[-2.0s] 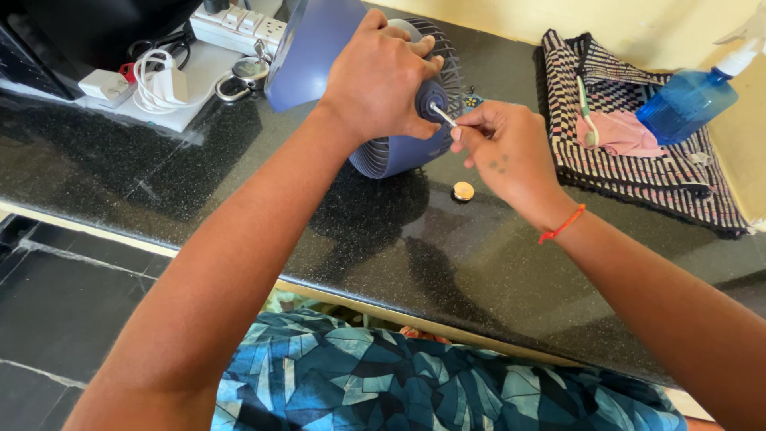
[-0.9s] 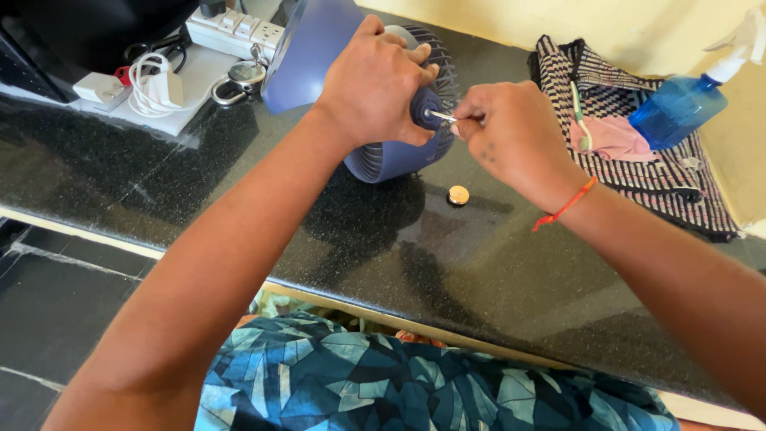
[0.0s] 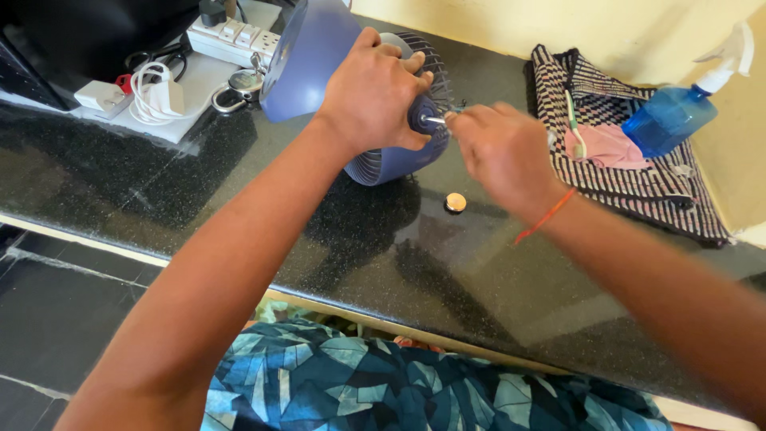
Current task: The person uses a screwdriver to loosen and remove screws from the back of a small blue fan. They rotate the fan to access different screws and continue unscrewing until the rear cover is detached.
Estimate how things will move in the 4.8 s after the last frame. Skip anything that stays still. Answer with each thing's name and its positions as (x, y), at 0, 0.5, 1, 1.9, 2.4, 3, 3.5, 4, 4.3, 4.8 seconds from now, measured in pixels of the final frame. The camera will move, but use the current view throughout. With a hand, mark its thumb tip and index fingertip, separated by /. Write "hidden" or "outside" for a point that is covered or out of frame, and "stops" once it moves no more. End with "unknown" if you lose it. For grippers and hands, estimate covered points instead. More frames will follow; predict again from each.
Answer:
clear-handled screwdriver: (485, 128) (462, 145) (494, 120) (460, 140) (486, 105) (487, 67) (474, 107) (467, 113) (486, 83) (487, 77)
left hand: (418, 145)/(421, 80) (420, 147)/(423, 79) (419, 143)/(417, 85) (418, 138)/(420, 75) (418, 126)/(413, 66) (413, 122)/(410, 63) (417, 124)/(411, 62) (415, 124)/(411, 64) stops
right hand: (455, 130)/(452, 123) (449, 141)/(448, 144) (463, 136)/(465, 128) (446, 129)/(446, 133) (450, 108)/(454, 108) (452, 85)/(463, 80) (446, 107)/(446, 101) (456, 101)/(442, 110) (451, 89)/(449, 96) (445, 93)/(448, 89)

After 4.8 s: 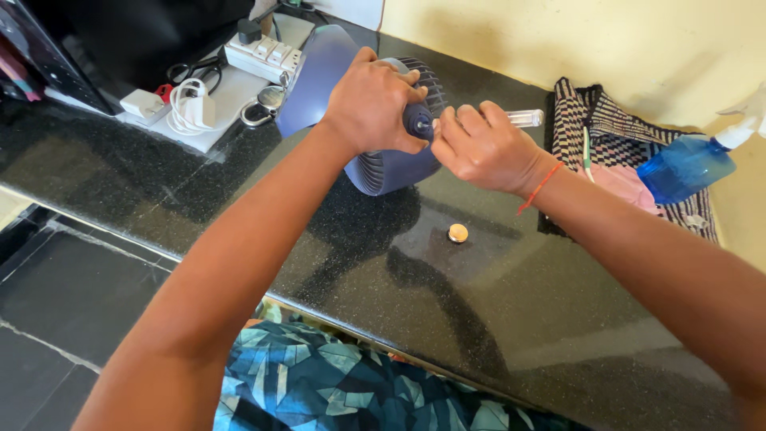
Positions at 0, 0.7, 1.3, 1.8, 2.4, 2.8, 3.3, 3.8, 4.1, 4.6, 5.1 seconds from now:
small blue fan: (361, 113) (363, 112) (363, 113) (362, 112) (362, 113) (364, 111) (365, 112) (371, 124) (358, 127) (352, 137) (375, 167)
clear-handled screwdriver: (483, 121) (462, 145) (463, 143) (467, 149) (482, 123) (469, 151) (473, 169) (477, 136) (438, 105) (439, 110) (470, 178)
left hand: (416, 148)/(417, 96) (416, 151)/(417, 96) (418, 151)/(418, 97) (417, 154)/(419, 99) (416, 150)/(419, 98) (418, 153)/(421, 96) (418, 155)/(419, 98) (413, 152)/(412, 92) (394, 150)/(407, 112) (388, 162)/(369, 114) (396, 202)/(390, 153)
right hand: (444, 131)/(447, 128) (443, 138)/(445, 137) (442, 138)/(444, 136) (442, 138)/(449, 142) (449, 150)/(458, 146) (436, 144)/(447, 143) (448, 156)/(441, 155) (468, 135)/(470, 128) (409, 108)/(426, 79) (405, 120)/(431, 106) (420, 180)/(456, 174)

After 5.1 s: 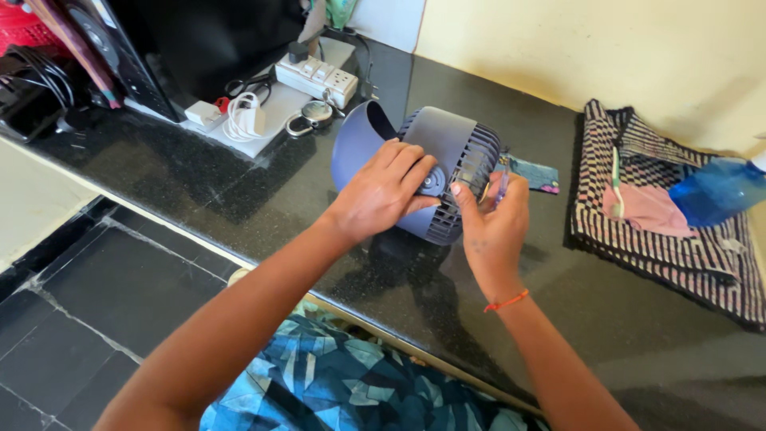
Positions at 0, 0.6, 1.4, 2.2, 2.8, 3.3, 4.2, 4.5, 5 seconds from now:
small blue fan: (415, 171) (435, 174) (430, 163) (420, 141) (419, 141) (420, 142) (420, 140) (417, 141) (413, 140)
clear-handled screwdriver: (503, 186) (546, 183) (516, 199) (485, 205) (484, 204) (487, 203) (486, 202) (485, 199) (501, 189)
left hand: (433, 204)/(430, 158) (465, 216)/(467, 139) (471, 196)/(473, 108) (446, 181)/(470, 105) (444, 182)/(469, 105) (444, 182)/(472, 105) (446, 179)/(473, 102) (444, 183)/(469, 103) (448, 185)/(464, 103)
right hand: (456, 186)/(490, 182) (535, 191)/(534, 180) (512, 203)/(514, 182) (481, 207)/(484, 196) (480, 207)/(482, 197) (483, 206)/(485, 195) (482, 206)/(483, 196) (482, 202)/(478, 193) (501, 199)/(495, 185)

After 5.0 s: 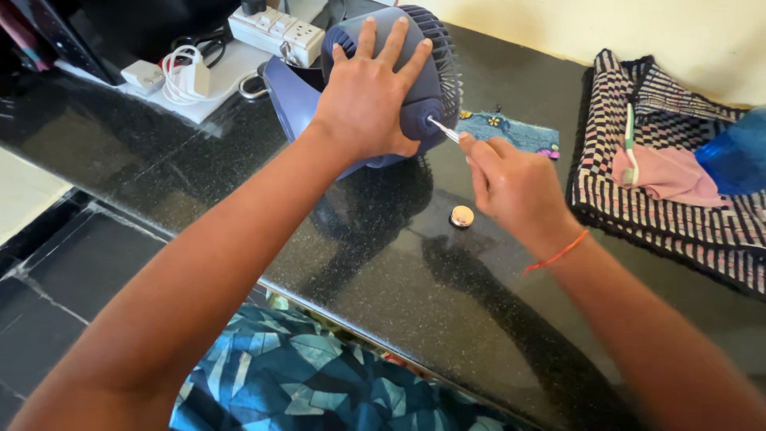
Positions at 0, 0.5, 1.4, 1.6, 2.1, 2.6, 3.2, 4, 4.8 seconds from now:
clear-handled screwdriver: (472, 147) (477, 142) (481, 158) (483, 141) (465, 165) (452, 170) (449, 170) (454, 171) (482, 138)
right hand: (473, 160)/(463, 141) (482, 152)/(467, 132) (471, 155)/(467, 168) (474, 146)/(479, 139) (453, 167)/(460, 155) (442, 171)/(444, 147) (439, 172)/(439, 147) (443, 164)/(432, 160) (487, 144)/(459, 114)

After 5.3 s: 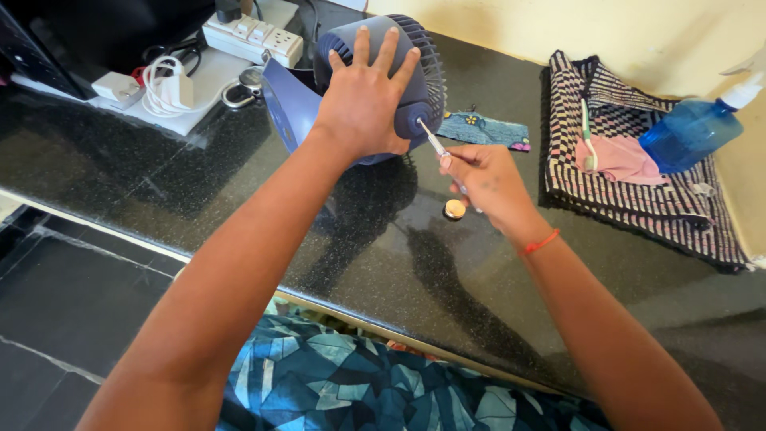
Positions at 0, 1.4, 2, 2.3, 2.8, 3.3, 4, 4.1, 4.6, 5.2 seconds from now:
clear-handled screwdriver: (451, 165) (446, 164) (447, 165) (446, 165) (451, 162) (452, 158) (450, 160) (447, 163) (459, 149) (469, 138)
right hand: (441, 159)/(435, 164) (440, 169)/(432, 146) (441, 171)/(437, 146) (441, 169)/(435, 145) (447, 167)/(442, 147) (448, 162)/(442, 141) (450, 167)/(441, 140) (446, 169)/(438, 144) (463, 162)/(447, 134) (465, 159)/(449, 127)

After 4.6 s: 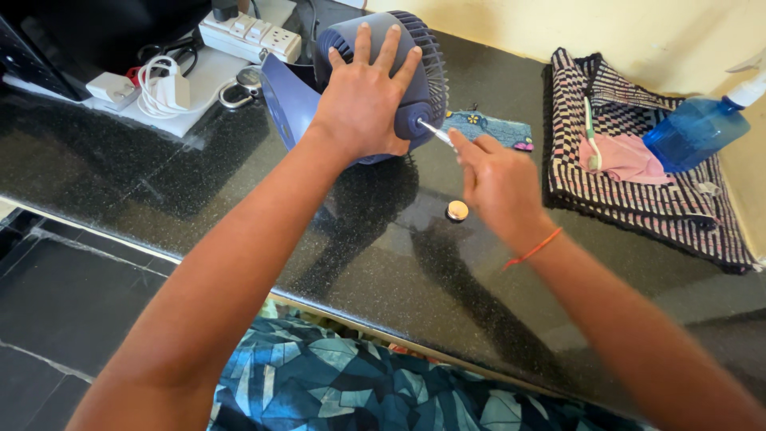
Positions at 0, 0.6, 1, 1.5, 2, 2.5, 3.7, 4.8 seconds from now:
clear-handled screwdriver: (463, 148) (474, 137) (448, 169) (473, 140) (464, 157) (433, 131) (455, 141) (442, 184)
left hand: (399, 146)/(413, 49) (401, 143)/(414, 48) (403, 143)/(413, 47) (401, 146)/(415, 50) (404, 144)/(417, 49) (406, 153)/(424, 62) (401, 151)/(413, 44) (397, 143)/(408, 33)
right hand: (467, 162)/(451, 133) (469, 159)/(453, 126) (450, 169)/(437, 176) (476, 153)/(479, 140) (459, 160)/(457, 145) (417, 137)/(436, 116) (447, 152)/(449, 135) (438, 191)/(437, 165)

